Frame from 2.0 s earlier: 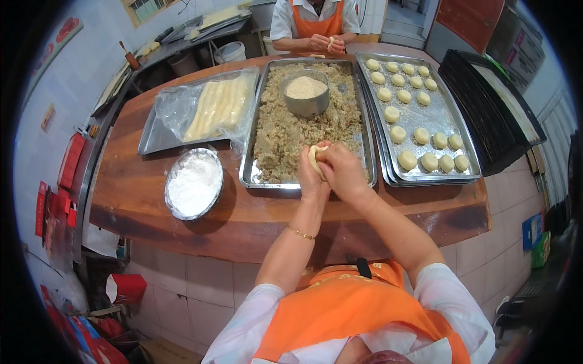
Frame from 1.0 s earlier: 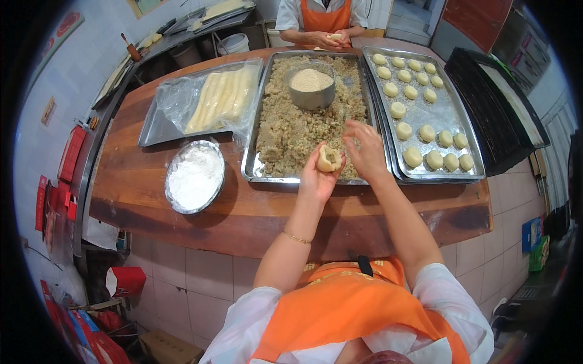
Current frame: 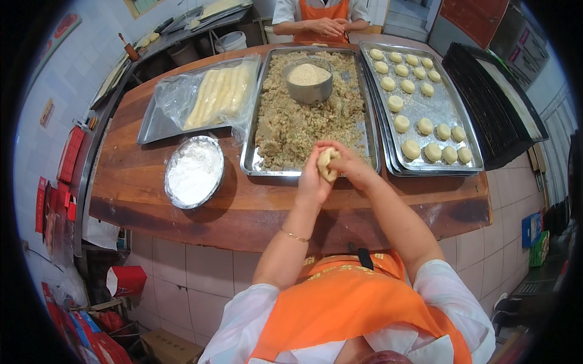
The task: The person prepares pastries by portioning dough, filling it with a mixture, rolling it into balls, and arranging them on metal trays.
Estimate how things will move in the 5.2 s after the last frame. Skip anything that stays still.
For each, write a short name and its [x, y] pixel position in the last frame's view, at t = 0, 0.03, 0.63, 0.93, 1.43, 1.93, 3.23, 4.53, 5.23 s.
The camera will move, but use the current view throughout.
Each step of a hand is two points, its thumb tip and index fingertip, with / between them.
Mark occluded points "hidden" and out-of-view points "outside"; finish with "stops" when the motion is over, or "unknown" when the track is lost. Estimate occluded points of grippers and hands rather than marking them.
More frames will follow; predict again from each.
round filled pastry: [328, 163] [331, 159] [307, 136] [323, 141] [336, 148] [340, 157] [344, 190] [342, 196] [337, 199]
left hand: [314, 146]/[325, 145] [314, 143]/[327, 142] [298, 129]/[314, 126] [310, 125]/[321, 125] [318, 133]/[338, 128] [324, 148]/[340, 143] [326, 176]/[342, 174] [334, 199]/[338, 183] [329, 195]/[333, 180]
right hand: [327, 163]/[317, 143] [329, 160]/[319, 140] [336, 133]/[339, 111] [332, 134]/[326, 112] [327, 162]/[324, 128] [327, 162]/[325, 128] [340, 183]/[322, 180] [334, 195]/[312, 200] [341, 190]/[312, 200]

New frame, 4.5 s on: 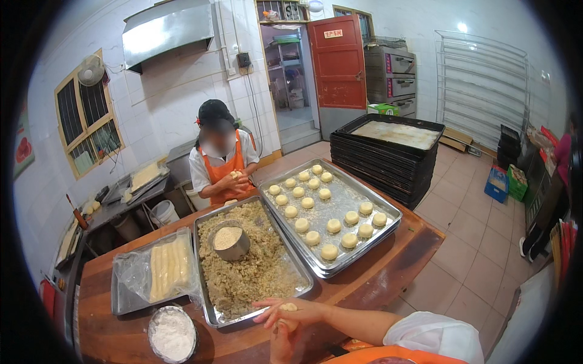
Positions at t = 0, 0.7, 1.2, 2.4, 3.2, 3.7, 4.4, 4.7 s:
round filled pastry: [288, 315] [285, 318] [288, 320] [276, 318] [266, 323] [262, 332] [270, 333] [273, 336]
left hand: [283, 319]/[283, 308] [278, 318]/[279, 307] [278, 320]/[278, 307] [272, 322]/[271, 315] [251, 323]/[265, 312] [247, 332]/[261, 319] [250, 329]/[261, 317] [261, 328]/[276, 320]
right hand: [278, 317]/[267, 327] [278, 312]/[265, 327] [277, 315]/[266, 329] [269, 317]/[270, 313] [273, 318]/[271, 311] [275, 325]/[272, 319] [280, 330]/[280, 326] [279, 333]/[278, 329]

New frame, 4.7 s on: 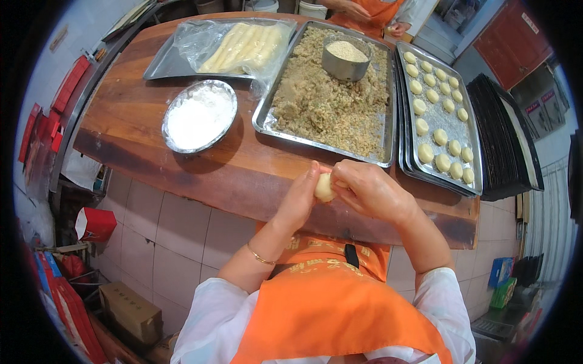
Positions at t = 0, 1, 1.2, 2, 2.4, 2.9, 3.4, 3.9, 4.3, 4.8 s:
round filled pastry: [324, 187] [291, 193] [292, 191] [285, 187] [281, 187] [289, 189] [278, 196] [279, 192] [279, 189] [290, 181]
left hand: [318, 167]/[335, 170] [301, 200]/[300, 183] [301, 199]/[297, 177] [290, 197]/[288, 176] [287, 198]/[289, 176] [291, 157]/[282, 146] [290, 161]/[275, 145] [296, 166]/[280, 147] [294, 163]/[278, 141] [270, 167]/[292, 168]
right hand: [337, 190]/[344, 186] [315, 184]/[316, 177] [314, 190]/[314, 181] [295, 188]/[292, 185] [293, 192]/[288, 189] [343, 177]/[338, 163] [356, 184]/[356, 165] [357, 190]/[355, 172] [354, 192]/[353, 174] [327, 197]/[328, 171]

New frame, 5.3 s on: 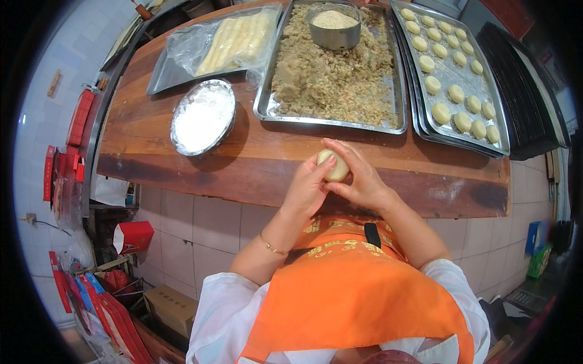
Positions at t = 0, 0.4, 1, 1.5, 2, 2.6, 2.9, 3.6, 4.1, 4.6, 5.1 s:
round filled pastry: [332, 166] [340, 167] [355, 158] [448, 73] [443, 73] [442, 70] [443, 72] [449, 73] stops
left hand: [328, 155]/[338, 149] [320, 149]/[335, 145] [334, 137]/[356, 132] [331, 133]/[344, 132] [313, 137]/[323, 138] [311, 145]/[317, 145] [311, 146]/[316, 146] [310, 147]/[315, 148] [334, 171]/[333, 154] [333, 169]/[329, 149] [324, 167]/[325, 158]
right hand: [327, 185]/[328, 140] [335, 191]/[333, 142] [357, 173]/[350, 139] [439, 81]/[442, 64] [444, 75]/[446, 63] [435, 80]/[441, 62] [436, 83]/[436, 65] [448, 64]/[453, 59] [392, 153]/[390, 145] [396, 154]/[393, 147] [341, 166]/[338, 155]

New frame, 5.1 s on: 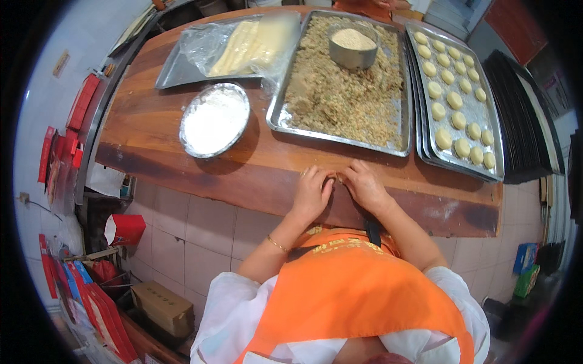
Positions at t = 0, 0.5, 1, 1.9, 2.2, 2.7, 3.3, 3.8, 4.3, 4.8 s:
long dough strip: [271, 45] [271, 45] [271, 45] [271, 45] [271, 45] [271, 45] [270, 45] [270, 53] [268, 50] [254, 54]
left hand: [329, 182]/[331, 173] [250, 164]/[250, 158] [242, 103]/[242, 90] [271, 66]/[274, 64] [267, 70]/[273, 61] [266, 56]/[266, 55] [263, 45]/[261, 52] [267, 69]/[261, 67] [257, 41]/[260, 49] [263, 29]/[264, 32]
right hand: [345, 181]/[343, 171] [350, 187]/[345, 179] [361, 189]/[352, 176] [389, 180]/[383, 174] [390, 184]/[385, 179] [392, 182]/[387, 178] [391, 179]/[385, 174] [385, 179]/[380, 172] [386, 177]/[383, 170] [388, 176]/[384, 168]

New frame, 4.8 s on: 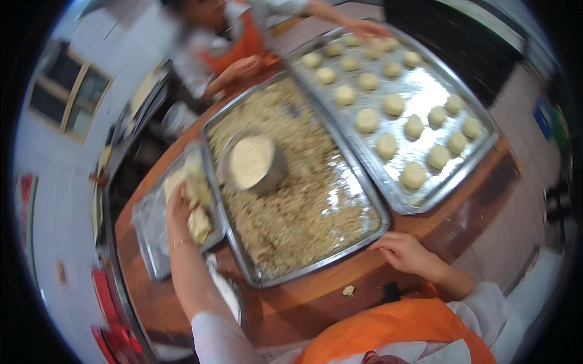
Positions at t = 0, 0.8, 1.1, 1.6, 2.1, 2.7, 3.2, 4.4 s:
long dough strip: [198, 207] [117, 122] [216, 241] [324, 307] [320, 308] [315, 310] [311, 309] [304, 310]
left hand: [186, 176]/[191, 174] [40, 156]/[46, 135] [113, 298]/[115, 272] [266, 320]/[262, 312] [268, 320]/[263, 317] [291, 315]/[277, 304] [272, 325]/[263, 317] [210, 328]/[205, 319]
right hand: [383, 248]/[375, 246] [326, 255]/[313, 203] [348, 255]/[322, 219] [384, 280]/[382, 271] [356, 300]/[345, 296] [312, 318]/[292, 306] [353, 301]/[342, 296] [402, 277]/[400, 268]

